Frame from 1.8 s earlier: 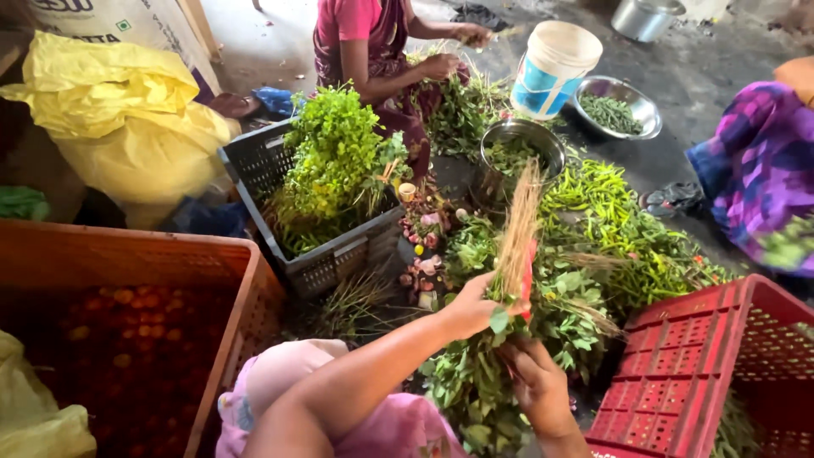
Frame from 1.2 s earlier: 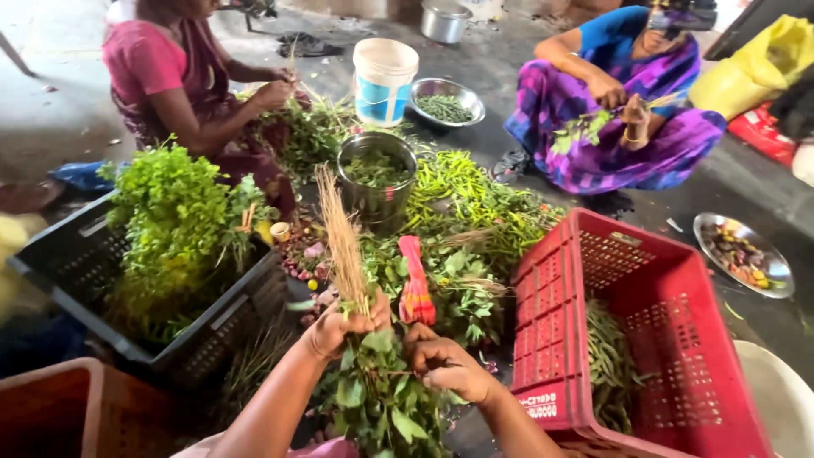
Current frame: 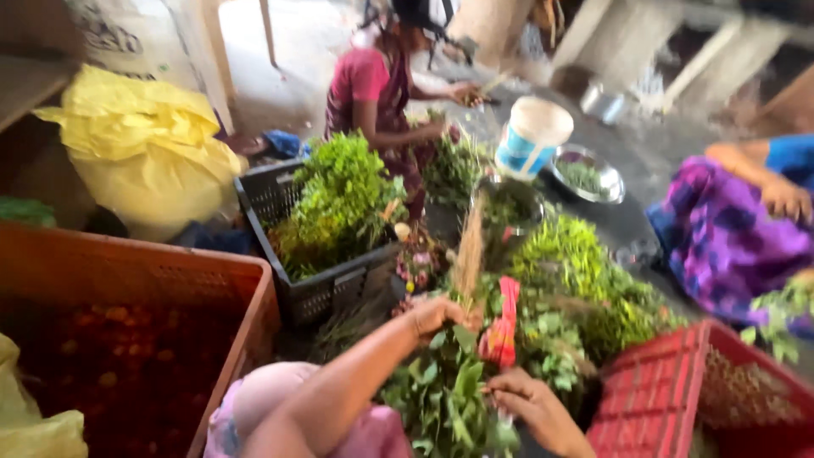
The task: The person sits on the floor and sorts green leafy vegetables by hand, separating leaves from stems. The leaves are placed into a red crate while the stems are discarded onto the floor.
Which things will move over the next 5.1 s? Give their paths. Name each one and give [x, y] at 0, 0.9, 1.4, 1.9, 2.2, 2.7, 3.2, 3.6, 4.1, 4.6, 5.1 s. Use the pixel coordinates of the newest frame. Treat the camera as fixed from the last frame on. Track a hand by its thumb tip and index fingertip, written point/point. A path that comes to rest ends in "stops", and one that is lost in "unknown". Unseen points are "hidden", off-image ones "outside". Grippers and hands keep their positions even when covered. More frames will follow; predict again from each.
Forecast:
large bunch of leafy greens with roots: [455, 350] [509, 359] [518, 351] [512, 376] [473, 349] [437, 330] [467, 323] [499, 377] stops
small bunch of leafy stems with roots: hidden hidden hidden hidden hidden hidden hidden hidden hidden [492, 369] [563, 349]
thin pink tie string: hidden [517, 363] [526, 370] [548, 358] [496, 379] [599, 386] [578, 394] [560, 401] hidden hidden hidden
left hand: [470, 325]/[482, 322] [507, 336]/[498, 304] [518, 388]/[509, 320] [502, 410]/[522, 353] [474, 379]/[478, 315] [444, 332]/[459, 308] [464, 309]/[450, 302] [500, 378]/[506, 373] [493, 341]/[513, 326] [502, 332]/[515, 309] [524, 335]/[533, 311]
right hand: [500, 404]/[492, 401] [528, 382]/[516, 373] [542, 383]/[531, 375] [547, 388]/[543, 360] [507, 401]/[510, 392] [621, 384]/[615, 387] [605, 427]/[607, 430] [562, 404]/[572, 409] [480, 432]/[482, 418] [510, 397]/[503, 381] [567, 370]/[575, 361]

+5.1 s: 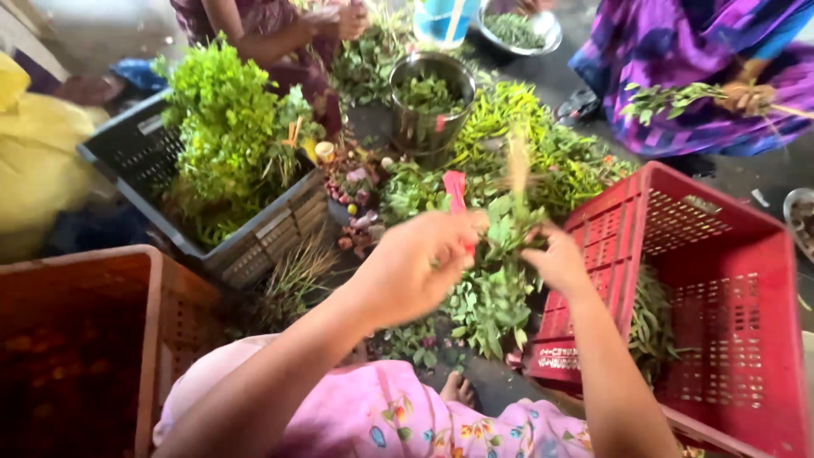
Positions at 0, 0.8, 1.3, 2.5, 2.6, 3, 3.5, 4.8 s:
small bunch of leafy stems with roots: [515, 235] [447, 252] [464, 247] [439, 293] [436, 293] [440, 288] [437, 297] [419, 250]
left hand: [459, 256]/[466, 223] [437, 227]/[439, 224] [431, 225]/[431, 220] [457, 283]/[453, 276] [454, 284]/[451, 279] [458, 290]/[460, 277] [464, 292]/[458, 285] [427, 218]/[431, 213]
right hand: [522, 254]/[528, 244] [508, 257]/[510, 251] [438, 282]/[444, 285] [435, 310]/[433, 309] [436, 317]/[442, 316] [443, 308]/[448, 306] [440, 300]/[443, 310] [480, 259]/[473, 270]

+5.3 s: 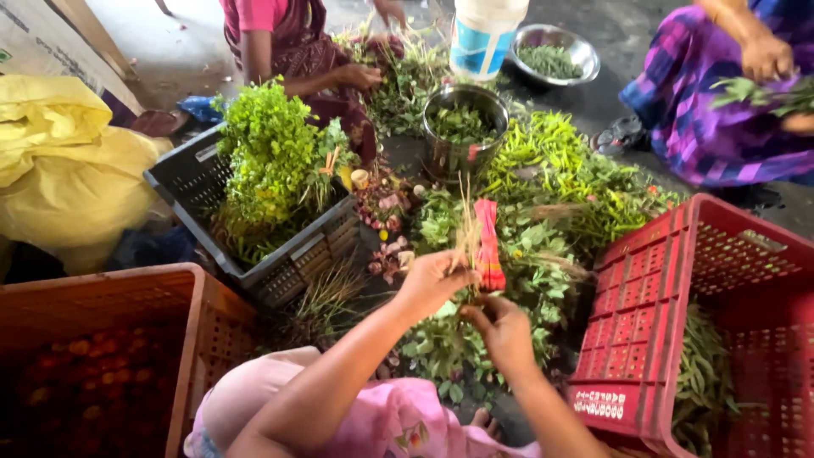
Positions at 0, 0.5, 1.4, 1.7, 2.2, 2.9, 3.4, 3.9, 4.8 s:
small bunch of leafy stems with roots: [460, 299] [454, 305] [437, 301] [410, 271] [468, 307] [448, 305] [435, 290] [454, 310] [442, 310]
left hand: [475, 281]/[469, 279] [471, 299]/[469, 290] [467, 291]/[462, 278] [433, 250]/[430, 252] [481, 304]/[484, 289] [473, 291]/[473, 287] [462, 275]/[463, 271] [481, 301]/[480, 294] [462, 300]/[452, 295]
right hand: [476, 311]/[477, 308] [469, 318]/[468, 314] [469, 327]/[468, 313] [512, 296]/[507, 301] [495, 306]/[489, 313] [488, 320]/[485, 303] [495, 330]/[490, 329] [466, 331]/[458, 329] [467, 337]/[467, 347]

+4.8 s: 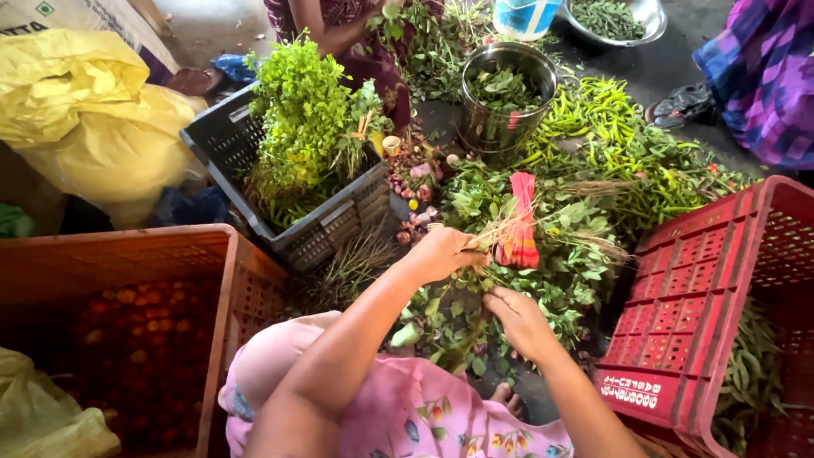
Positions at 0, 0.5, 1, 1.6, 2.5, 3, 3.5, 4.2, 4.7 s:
small bunch of leafy stems with roots: [468, 274] [441, 245] [473, 267] [465, 253] [452, 238] [472, 253] [458, 240] [431, 206] [480, 255]
handful of plucked green leaves: hidden hidden hidden hidden [487, 324] [476, 339] [488, 337] [527, 295] [508, 332]
left hand: [489, 264]/[478, 259] [471, 212]/[468, 204] [500, 252]/[509, 241] [486, 224]/[490, 212] [468, 211]/[467, 204] [486, 226]/[484, 218] [467, 216]/[471, 202] [440, 183]/[443, 178] [494, 236]/[501, 235]
right hand: [492, 302]/[492, 312] [494, 302]/[484, 306] [492, 301]/[487, 301] [476, 310]/[469, 293] [497, 310]/[486, 308] [465, 322]/[460, 303] [481, 311]/[477, 309] [530, 277]/[542, 286] [495, 308]/[483, 309]

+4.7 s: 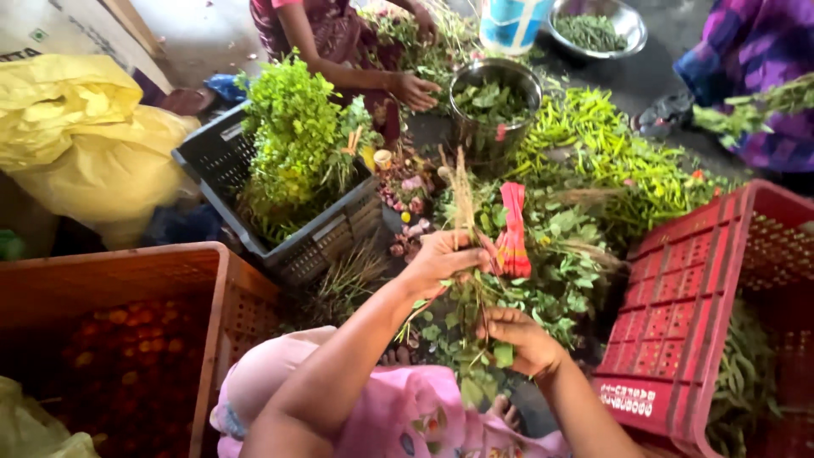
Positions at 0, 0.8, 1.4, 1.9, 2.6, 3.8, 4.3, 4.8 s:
small bunch of leafy stems with roots: [471, 274] [432, 242] [401, 234] [434, 241] [411, 216] [298, 176] [298, 235] [309, 233]
handful of plucked green leaves: [501, 350] [492, 331] [474, 335] [460, 338] hidden [460, 342] hidden hidden
left hand: [484, 255]/[490, 254] [447, 226]/[453, 225] [422, 213]/[426, 208] [452, 222]/[455, 218] [421, 192]/[425, 190] [311, 145]/[309, 149] [324, 249]/[307, 236] [321, 237]/[313, 238]
right hand: [488, 326]/[476, 327] [489, 306]/[480, 309] [519, 303]/[504, 287] [470, 313]/[463, 315] [495, 299]/[485, 304] [444, 313]/[444, 319] unknown

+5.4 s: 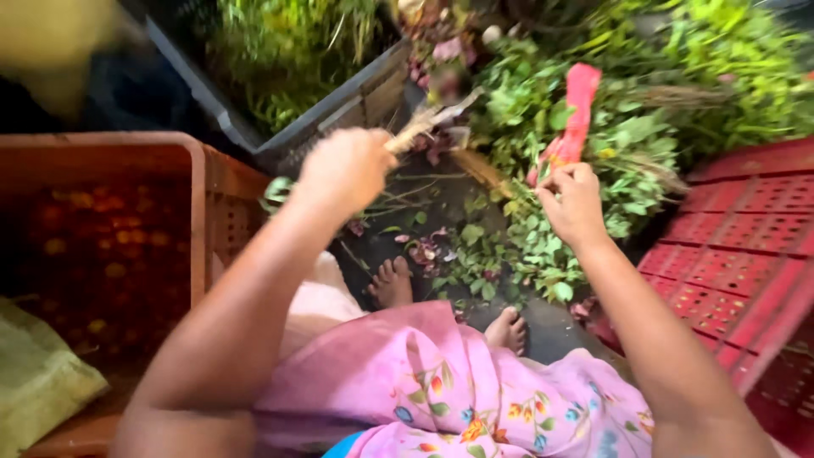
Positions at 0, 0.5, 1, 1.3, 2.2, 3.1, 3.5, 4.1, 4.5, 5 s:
small bunch of leafy stems with roots: [369, 153] [493, 253] [466, 261] [451, 255] [375, 162] [371, 166] [370, 169] [382, 177] [431, 167] [506, 217]
left hand: [393, 164]/[387, 160] [522, 270]/[523, 254] [480, 265]/[485, 263] [466, 263]/[468, 266] [387, 165]/[384, 159] [388, 173]/[372, 173] [388, 176]/[377, 176] [400, 180]/[398, 178] [459, 174]/[466, 163] [553, 205]/[554, 207]
right hand: [537, 199]/[541, 196] [535, 263]/[531, 262] [493, 276]/[482, 272] [477, 285]/[470, 301] [505, 289]/[510, 287] [490, 294]/[486, 284] [485, 291]/[480, 288] [468, 247]/[471, 236] [557, 227]/[554, 215] [580, 299]/[571, 304]

